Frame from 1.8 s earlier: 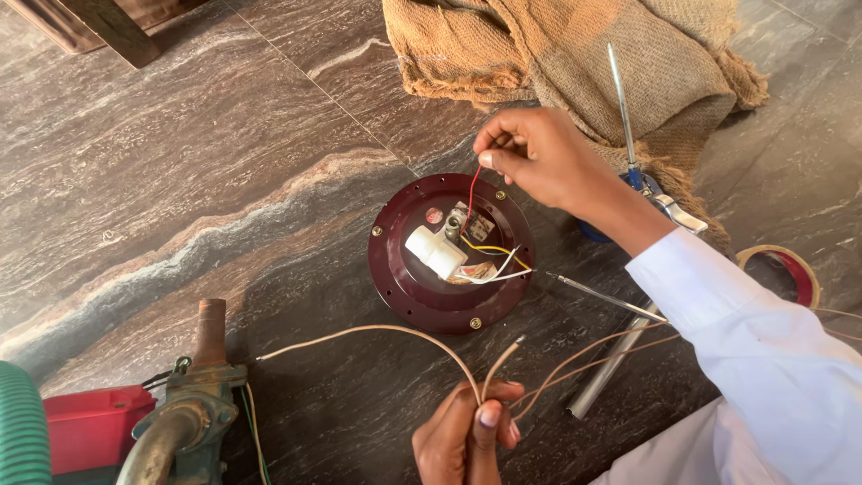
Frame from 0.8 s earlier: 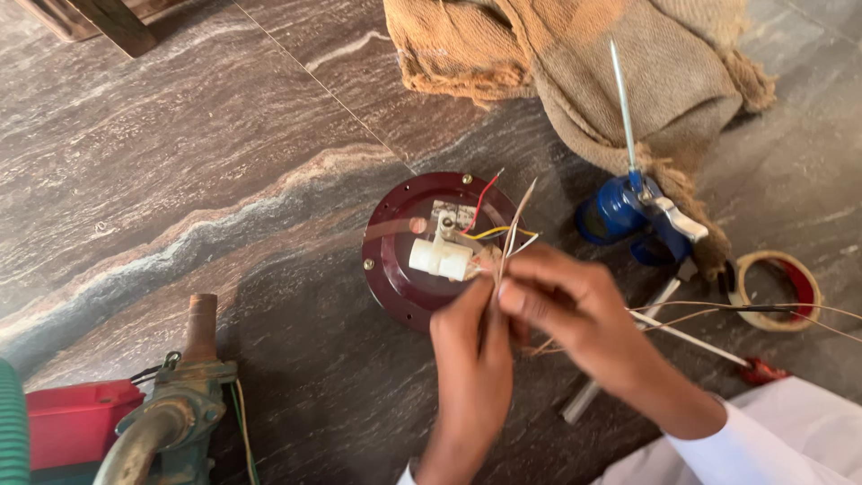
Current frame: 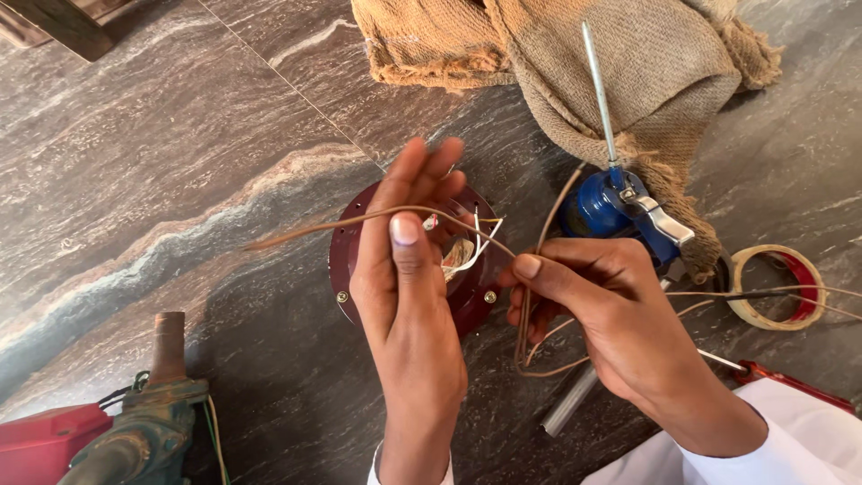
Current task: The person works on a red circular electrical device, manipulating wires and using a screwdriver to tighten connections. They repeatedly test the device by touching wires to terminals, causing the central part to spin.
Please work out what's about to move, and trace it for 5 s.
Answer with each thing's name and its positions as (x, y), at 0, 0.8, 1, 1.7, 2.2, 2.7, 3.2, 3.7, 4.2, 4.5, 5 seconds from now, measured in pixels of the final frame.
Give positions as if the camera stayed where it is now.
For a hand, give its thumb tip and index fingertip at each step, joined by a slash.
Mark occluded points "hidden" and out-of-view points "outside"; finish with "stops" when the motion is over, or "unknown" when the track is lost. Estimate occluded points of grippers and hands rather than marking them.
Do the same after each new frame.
thin brown two-lead test cable: (523, 330) (554, 399) (557, 398) (559, 399) (562, 400) (562, 398) (559, 393) (544, 375) (535, 375) stops
left hand: (401, 216)/(414, 153) (349, 224)/(351, 241) (366, 220)/(365, 237) (396, 216)/(394, 228) (404, 220)/(407, 229) (404, 216)/(404, 223) (339, 242)/(344, 256) (312, 240)/(314, 258) (332, 237)/(333, 254) stops
right hand: (531, 265)/(510, 275) (541, 241)/(529, 232) (539, 235)/(526, 231) (525, 241)/(515, 241) (523, 245)/(512, 245) (523, 245)/(513, 246) (521, 238)/(513, 239) (496, 206)/(482, 192) (471, 214)/(453, 195) stops

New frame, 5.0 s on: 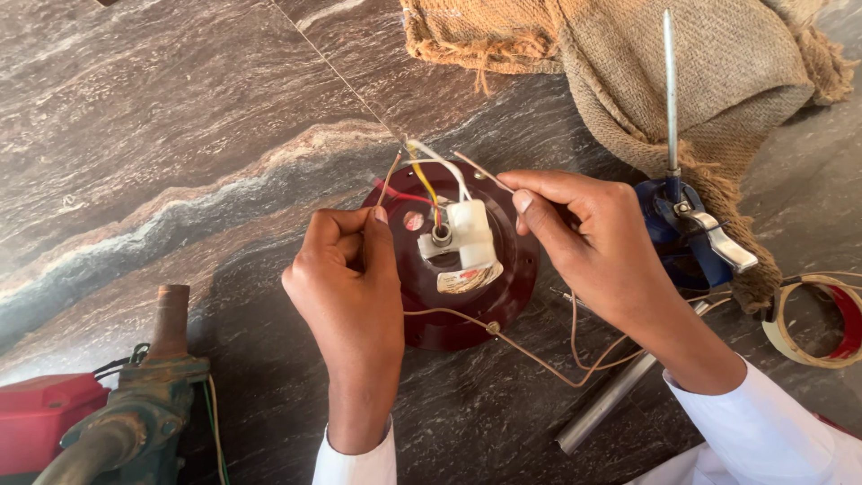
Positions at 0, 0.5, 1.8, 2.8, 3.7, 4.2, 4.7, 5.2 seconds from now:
thin brown two-lead test cable: (579, 384) (552, 405) (543, 450) (561, 450) (762, 413) hidden hidden hidden
left hand: (376, 210)/(376, 229) (280, 321)/(286, 334) (312, 322)/(318, 338) (328, 334)/(338, 343) (546, 399)/(562, 426) outside (708, 454)/(683, 420) (598, 427)/(570, 402)
right hand: (520, 202)/(501, 181) (499, 242)/(461, 215) (472, 346)/(432, 311) (536, 264)/(515, 229) (621, 349)/(633, 330) (611, 339)/(643, 296) (549, 351)/(586, 279) (427, 278)/(476, 184)

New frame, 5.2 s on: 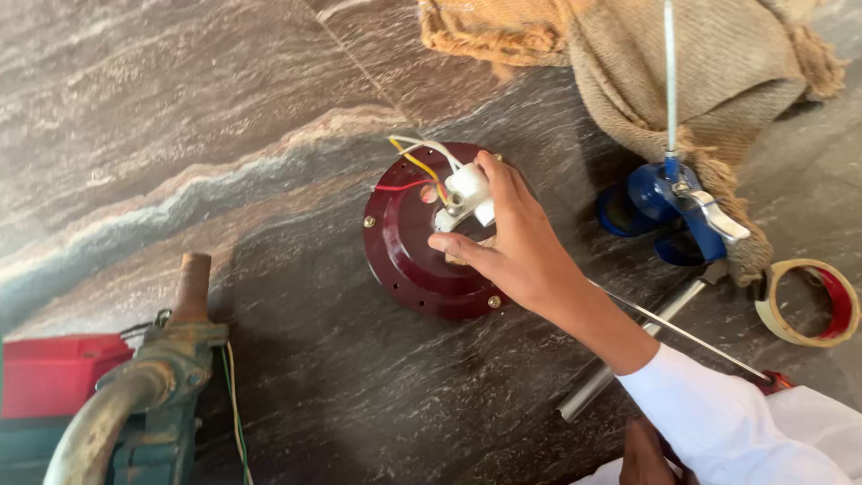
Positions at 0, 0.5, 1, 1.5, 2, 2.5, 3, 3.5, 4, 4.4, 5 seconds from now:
maroon round fan motor with white capacitor: (450, 230) (456, 232) (453, 234) (456, 236) (476, 217) (481, 215) (485, 228) (487, 244) (475, 270) (487, 257) (504, 302)
left hand: (594, 400)/(567, 378) (508, 340)/(502, 327) (488, 316)/(498, 315) (398, 299)/(414, 296) (364, 323)/(373, 308) (367, 326)/(377, 310) (473, 306)/(469, 296) (455, 309)/(451, 297) (262, 237)/(265, 204) (504, 338)/(476, 302) (517, 332)/(514, 317)
right hand: (438, 239)/(486, 155) (435, 229)/(480, 160) (430, 233)/(472, 160) (436, 240)/(465, 162) (461, 216)/(494, 144) (467, 210)/(499, 140) (452, 218)/(498, 154) (469, 216)/(490, 170) (455, 256)/(475, 184) (458, 250)/(482, 175) (470, 276)/(484, 195)

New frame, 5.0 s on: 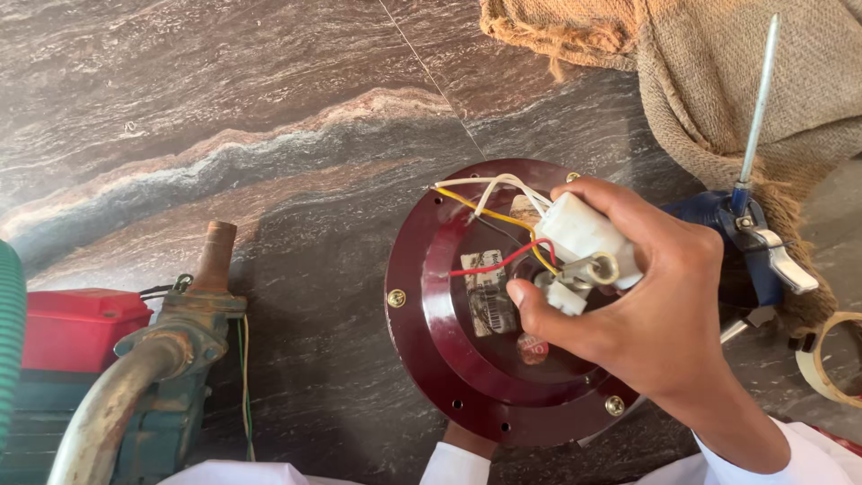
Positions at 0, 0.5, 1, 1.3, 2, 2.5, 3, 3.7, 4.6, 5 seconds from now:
maroon round fan motor with white capacitor: (528, 302) (562, 280) (570, 248) (548, 271) (549, 268) (542, 275) (538, 288) (520, 247) (504, 236) (498, 235)
left hand: (543, 338)/(538, 319) (540, 331)/(563, 326) (528, 316)/(489, 267) (519, 306)/(500, 264) (498, 293)/(535, 274) (410, 275)/(468, 245) (423, 275)/(490, 250) (270, 298)/(305, 235) (286, 293)/(332, 242) (287, 293)/(333, 237)
right hand: (522, 284)/(550, 195) (564, 268)/(585, 157) (571, 222)/(605, 157) (557, 231)/(578, 173) (537, 258)/(575, 169) (531, 267)/(564, 183) (524, 276)/(561, 191) (509, 242)/(539, 171) (492, 234)/(520, 171) (484, 233)/(512, 170)

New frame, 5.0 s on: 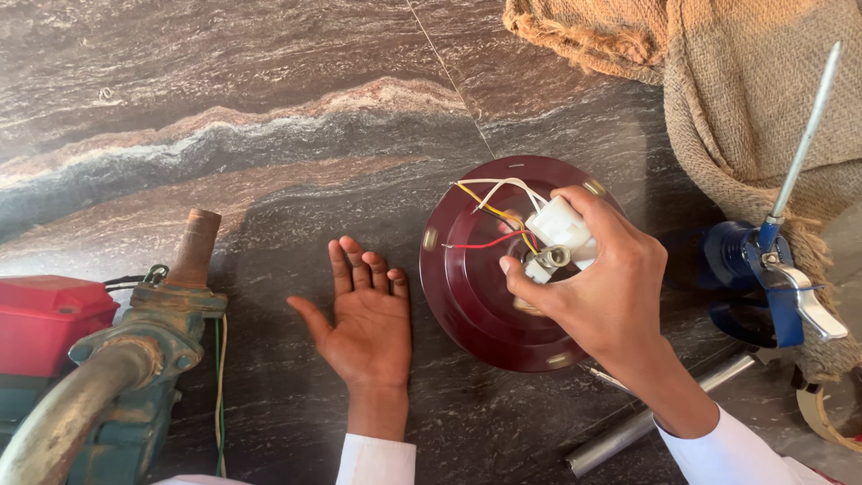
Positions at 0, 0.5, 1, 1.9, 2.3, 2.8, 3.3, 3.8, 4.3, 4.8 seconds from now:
maroon round fan motor with white capacitor: (525, 263) (521, 264) (515, 265) (509, 270) (513, 271) (514, 268) (516, 267) (520, 259) (526, 260) (529, 257)
left hand: (283, 300)/(336, 242) (327, 287)/(370, 234) (382, 284)/(395, 233) (381, 280)/(399, 230) (419, 279)/(413, 254) (503, 357)/(500, 343) (354, 315)/(358, 303) (488, 339)/(496, 341) (408, 337)/(391, 300) (464, 322)/(475, 343)
right hand: (509, 258)/(548, 195) (503, 259)/(544, 197) (501, 260)/(545, 197) (502, 259)/(544, 201) (498, 261)/(554, 200) (504, 261)/(555, 207) (507, 258)/(555, 200) (511, 250)/(563, 195) stops

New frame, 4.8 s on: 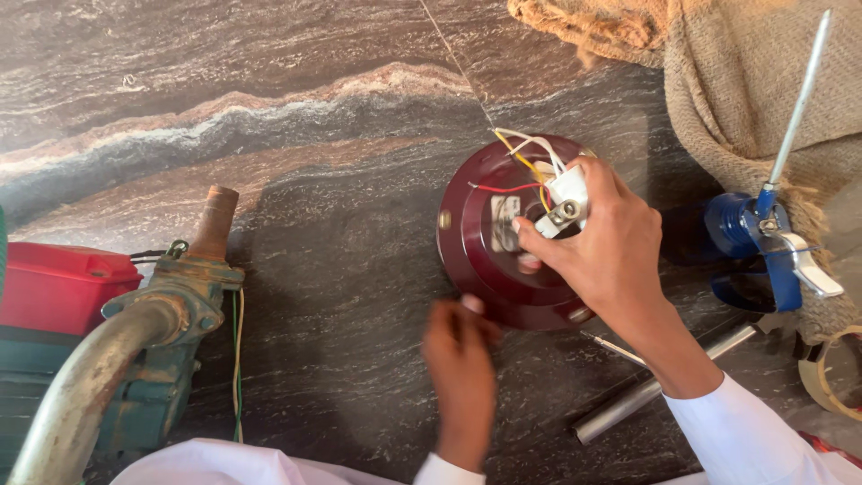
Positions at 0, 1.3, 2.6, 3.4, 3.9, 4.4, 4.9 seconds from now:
left hand: (470, 298)/(480, 320) (443, 340)/(418, 286) (443, 336)/(419, 284) (445, 336)/(419, 283) (438, 331)/(416, 281) stops
right hand: (519, 227)/(571, 173) (511, 224)/(566, 168) (520, 221)/(571, 169) (524, 248)/(594, 156) (571, 219)/(619, 125) (534, 220)/(581, 153) (527, 220)/(580, 155)

